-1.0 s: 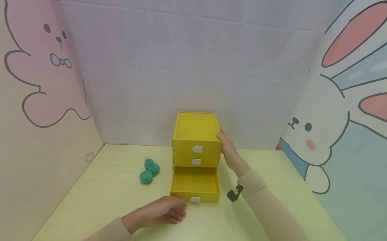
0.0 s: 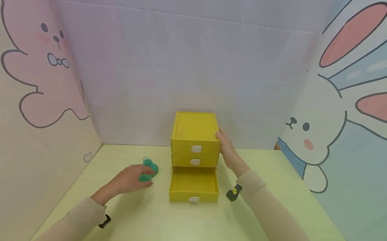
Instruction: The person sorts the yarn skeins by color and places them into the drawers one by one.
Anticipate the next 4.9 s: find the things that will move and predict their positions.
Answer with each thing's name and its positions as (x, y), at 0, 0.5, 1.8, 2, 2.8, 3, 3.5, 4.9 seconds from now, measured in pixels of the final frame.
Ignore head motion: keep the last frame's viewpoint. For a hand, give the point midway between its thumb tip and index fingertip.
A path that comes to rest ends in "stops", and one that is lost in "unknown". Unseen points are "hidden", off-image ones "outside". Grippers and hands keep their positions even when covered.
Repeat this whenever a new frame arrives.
round green yarn ball: (145, 177) (145, 176) (156, 175) (163, 174) (184, 176) (187, 177) (198, 180) (208, 184)
left hand: (153, 180) (148, 178) (159, 176) (165, 175) (187, 178) (190, 179) (201, 183) (212, 187)

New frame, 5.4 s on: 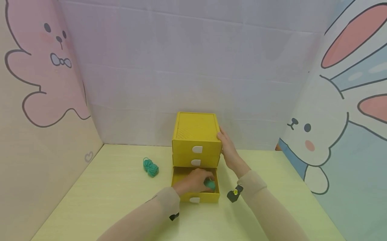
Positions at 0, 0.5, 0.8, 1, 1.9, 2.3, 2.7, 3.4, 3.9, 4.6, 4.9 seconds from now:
oblong green yarn skein: (151, 168) (151, 168) (151, 168) (151, 168) (151, 168) (151, 168) (149, 171) (152, 173) (160, 171) (183, 177) (189, 180)
left hand: (212, 187) (204, 183) (193, 179) (186, 176) (156, 164) (153, 170) (152, 172) (155, 173) (163, 171) (186, 178) (191, 182)

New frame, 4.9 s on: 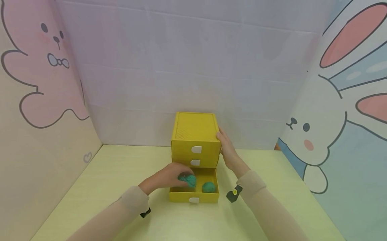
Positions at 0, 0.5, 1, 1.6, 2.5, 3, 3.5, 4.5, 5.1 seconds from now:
yellow drawer with white handle: (194, 187) (194, 187) (194, 187) (194, 187) (194, 187) (194, 187) (195, 186) (194, 185) (194, 179)
left hand: (190, 182) (192, 185) (192, 185) (189, 182) (189, 198) (192, 203) (195, 204) (195, 196) (194, 185)

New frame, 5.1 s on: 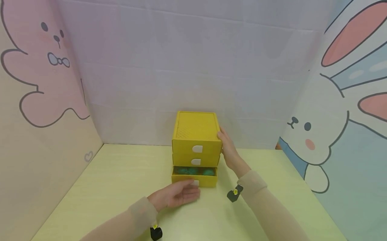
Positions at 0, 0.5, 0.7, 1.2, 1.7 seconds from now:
left hand: (195, 184) (195, 179) (195, 177) stops

